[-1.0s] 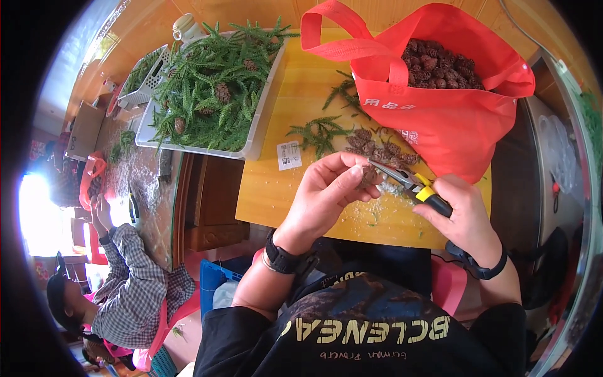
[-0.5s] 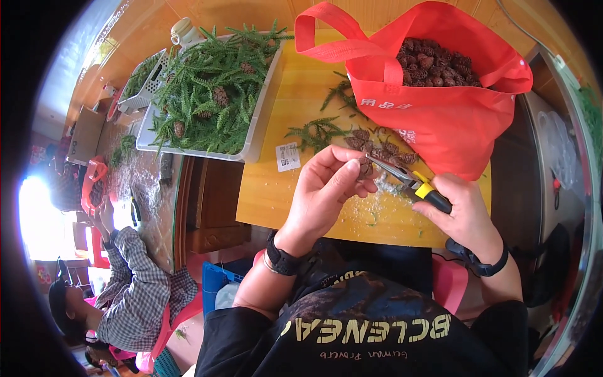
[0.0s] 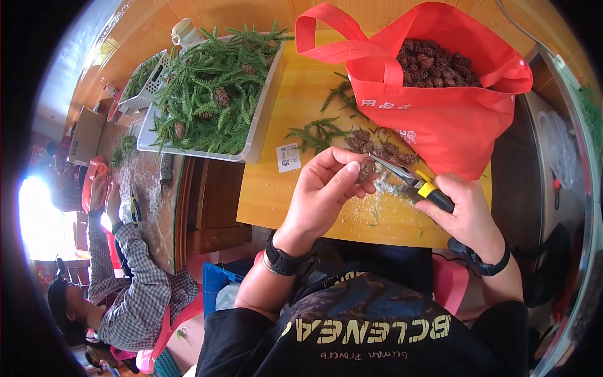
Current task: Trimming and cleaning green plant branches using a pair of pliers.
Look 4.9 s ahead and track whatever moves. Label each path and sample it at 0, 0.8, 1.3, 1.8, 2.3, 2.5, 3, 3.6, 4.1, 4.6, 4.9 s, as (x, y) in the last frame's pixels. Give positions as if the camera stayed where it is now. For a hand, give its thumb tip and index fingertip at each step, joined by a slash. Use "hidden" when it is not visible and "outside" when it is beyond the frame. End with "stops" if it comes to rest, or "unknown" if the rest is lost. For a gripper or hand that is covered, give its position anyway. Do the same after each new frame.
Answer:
yellow and black pliers: (422, 186) (436, 192) (445, 195) (458, 201) stops
small brown pine cone: (366, 170) (355, 165) (387, 185) (400, 181) (412, 175) (409, 166) (411, 172) (419, 167) (417, 172) (415, 183) (415, 184)
green pine sprig: (317, 134) (317, 134) (317, 134) (317, 129) (329, 141) (356, 163) (367, 172) (373, 169) (373, 180) (371, 191) (370, 197)
left hand: (351, 162)/(360, 162) (356, 174)/(348, 152) (387, 195)/(382, 174) (331, 158)/(324, 140) (328, 157)/(330, 144) (343, 184)/(347, 164) (359, 204)/(366, 183) (367, 202)/(365, 186) (375, 201)/(348, 132) (372, 181)/(378, 161) (366, 182)/(372, 175)
right hand: (419, 207)/(443, 196) (440, 214)/(451, 201) (412, 195)/(403, 176) (402, 176)/(390, 171) (417, 167)/(404, 164) (402, 166)/(402, 163) (384, 181)/(406, 170) (394, 170)/(413, 160) (389, 179)/(410, 168) (381, 196)/(407, 180) (389, 194)/(409, 184)

